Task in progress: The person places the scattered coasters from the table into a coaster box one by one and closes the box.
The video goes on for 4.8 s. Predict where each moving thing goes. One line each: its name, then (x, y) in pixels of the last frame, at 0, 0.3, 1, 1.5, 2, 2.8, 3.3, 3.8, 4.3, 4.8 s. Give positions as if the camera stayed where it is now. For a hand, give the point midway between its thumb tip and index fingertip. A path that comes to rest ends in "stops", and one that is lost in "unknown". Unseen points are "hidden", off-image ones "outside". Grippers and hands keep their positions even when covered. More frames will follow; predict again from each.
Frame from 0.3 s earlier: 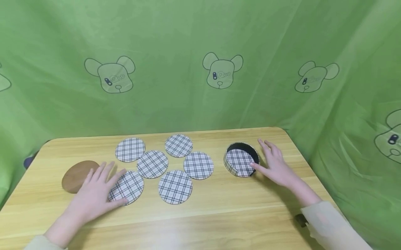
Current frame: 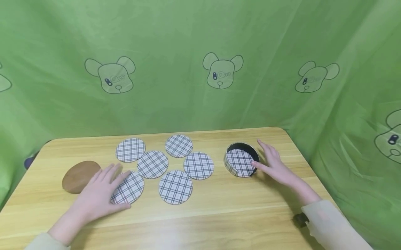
round plaid coaster: (127, 187) (127, 187) (127, 188) (126, 187) (126, 188) (141, 181) (152, 176) (165, 173) (175, 169) (182, 167)
left hand: (141, 187) (143, 187) (142, 186) (141, 186) (140, 186) (154, 180) (165, 176) (177, 172) (187, 169) (194, 166)
right hand: (264, 150) (266, 151) (262, 157) stops

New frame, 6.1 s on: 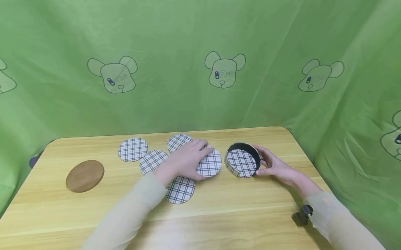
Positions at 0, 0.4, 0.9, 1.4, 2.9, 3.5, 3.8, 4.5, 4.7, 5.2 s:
round plaid coaster: (207, 162) (225, 160) (236, 158) (242, 156) (244, 162) stops
left hand: (219, 162) (235, 160) (246, 159) (253, 157) (255, 162) (255, 162) (255, 161) (247, 154) (241, 152) (227, 148)

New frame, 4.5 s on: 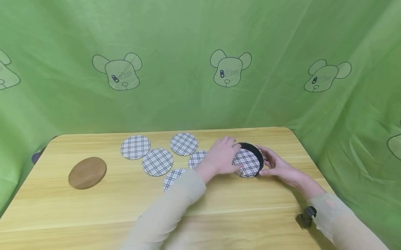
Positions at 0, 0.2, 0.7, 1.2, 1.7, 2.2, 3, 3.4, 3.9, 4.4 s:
left hand: (250, 154) (244, 152) (230, 148) (218, 146) (209, 145) (199, 144) (184, 144) (177, 145) (170, 142) (164, 141)

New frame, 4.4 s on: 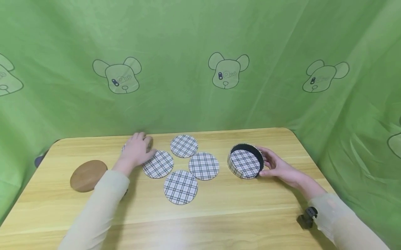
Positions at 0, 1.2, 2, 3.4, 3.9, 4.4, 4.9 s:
round plaid coaster: (135, 149) (137, 150) (136, 150) (157, 147) (171, 147) (188, 148) (205, 149)
left hand: (164, 143) (155, 146) (153, 149) (173, 146) (187, 146) (202, 146) (218, 148)

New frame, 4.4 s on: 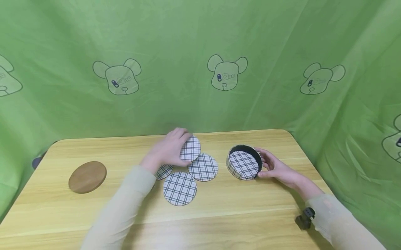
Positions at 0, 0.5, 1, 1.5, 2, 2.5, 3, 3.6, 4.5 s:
round plaid coaster: (187, 149) (204, 150) (216, 152) (227, 156) (238, 158) (245, 159) (247, 161) (247, 164) (246, 164)
left hand: (201, 147) (217, 149) (229, 152) (239, 155) (250, 156) (254, 158) (257, 160) (259, 162) (258, 163)

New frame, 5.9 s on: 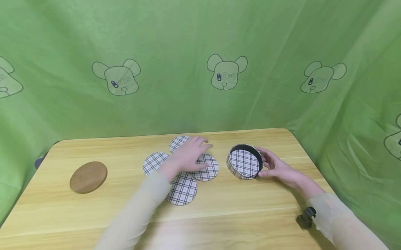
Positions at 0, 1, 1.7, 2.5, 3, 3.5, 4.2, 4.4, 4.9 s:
round plaid coaster: (156, 164) (156, 164) (159, 165) (159, 165) (160, 165) (160, 166) (169, 163) (172, 163) (183, 160)
left hand: (220, 154) (191, 157) (177, 161) (171, 164) (171, 164) (171, 164) (180, 161) (183, 160) (194, 159)

